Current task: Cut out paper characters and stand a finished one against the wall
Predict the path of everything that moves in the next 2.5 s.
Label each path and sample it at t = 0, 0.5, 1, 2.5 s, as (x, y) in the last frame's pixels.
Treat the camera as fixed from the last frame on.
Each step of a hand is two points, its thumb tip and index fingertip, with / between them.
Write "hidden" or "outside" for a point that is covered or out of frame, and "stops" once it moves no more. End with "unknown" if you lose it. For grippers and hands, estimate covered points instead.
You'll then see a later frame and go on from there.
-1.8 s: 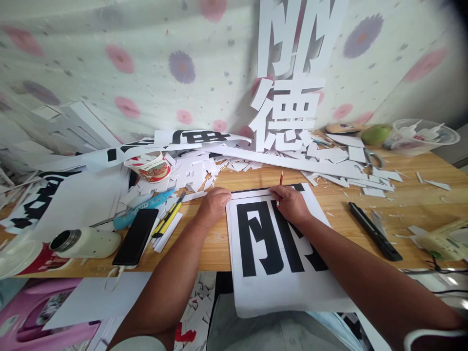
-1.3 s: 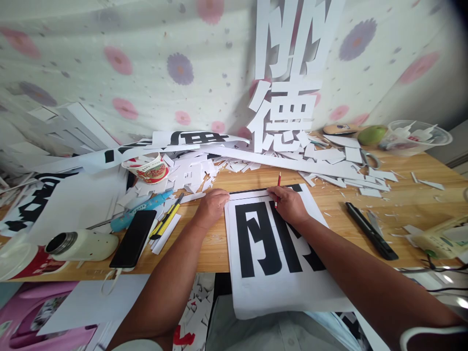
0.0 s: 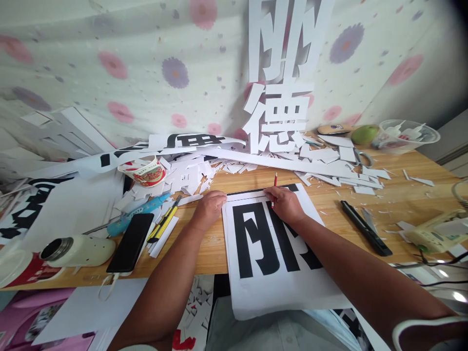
red pencil: (275, 184) (275, 185) (275, 185) (247, 204)
right hand: (268, 193)/(263, 194) (268, 193)/(264, 194) (268, 194)/(263, 194) (245, 206)/(241, 207)

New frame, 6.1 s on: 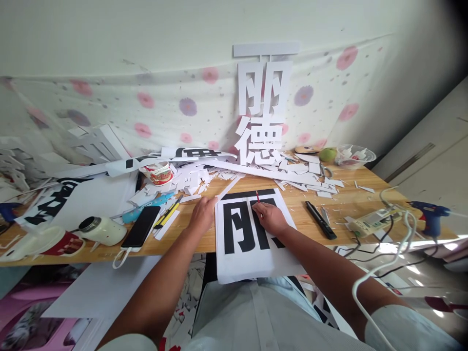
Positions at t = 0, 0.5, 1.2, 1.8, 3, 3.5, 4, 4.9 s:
narrow white foam strip: (229, 187) (209, 201) (206, 212) stops
red pencil: (258, 199) (258, 199) (259, 200) (231, 188) (228, 195) stops
left hand: (210, 208)/(218, 199) (213, 216)/(215, 216) (241, 218)/(240, 209) (243, 222)/(242, 211) (234, 221)/(233, 214) stops
right hand: (257, 210)/(253, 212) (257, 210)/(252, 211) (258, 209)/(252, 208) (228, 183)/(227, 189) (220, 192)/(222, 198) stops

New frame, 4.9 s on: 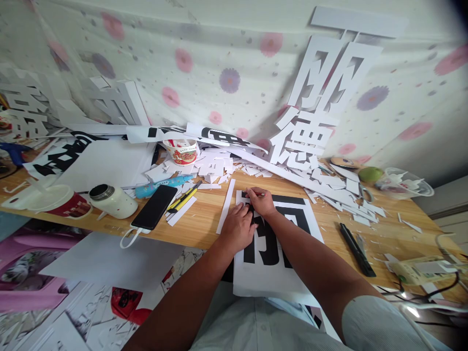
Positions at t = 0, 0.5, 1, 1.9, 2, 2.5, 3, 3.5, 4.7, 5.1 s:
red pencil: (255, 193) (255, 194) (256, 193) (256, 194) (256, 194) (256, 195) (256, 195) (256, 194) (301, 206) (315, 212)
right hand: (247, 189)/(245, 195) (247, 189)/(245, 195) (247, 189)/(246, 197) (247, 190)/(245, 196) (247, 190)/(245, 196) (247, 191)/(245, 197) (247, 191)/(246, 198) (247, 189)/(246, 197) (292, 199)/(288, 201) (307, 204)/(301, 208)

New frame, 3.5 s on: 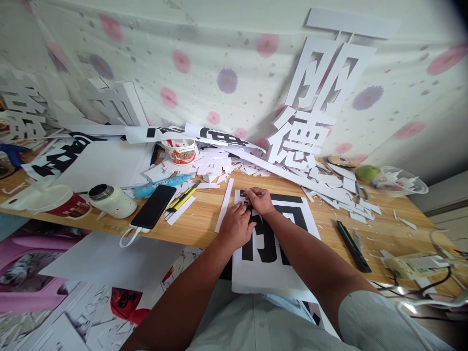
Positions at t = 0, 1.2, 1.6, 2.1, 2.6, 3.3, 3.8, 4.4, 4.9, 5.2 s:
red pencil: (254, 193) (298, 204) (312, 210) (313, 212) (313, 212) (283, 199) stops
left hand: (254, 222)/(253, 213) (251, 217)/(250, 210) (251, 217)/(252, 211) (275, 218)/(272, 204) (272, 226)/(271, 211) (273, 226)/(272, 210) (273, 227)/(272, 212) stops
right hand: (245, 188)/(244, 196) (290, 197)/(285, 200) (304, 202)/(298, 207) (304, 203)/(298, 207) (304, 203)/(299, 207) (273, 193)/(271, 199) (271, 194)/(268, 200) stops

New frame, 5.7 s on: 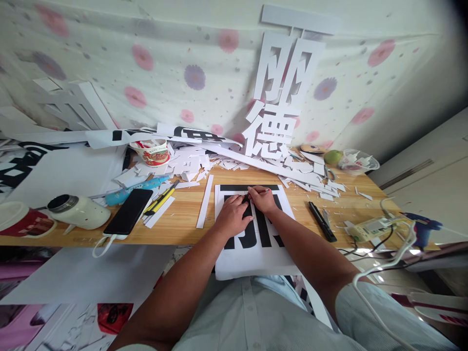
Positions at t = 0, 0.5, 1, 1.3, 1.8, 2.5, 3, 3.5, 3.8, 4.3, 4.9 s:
red pencil: (258, 191) (260, 190) (259, 190) (259, 191) (259, 190) (266, 188) stops
right hand: (248, 187)/(249, 196) (251, 183)/(250, 191) (249, 185)/(249, 192) (249, 185)/(248, 192) (250, 186)/(249, 193) (255, 182)/(253, 189) (258, 183)/(257, 191) stops

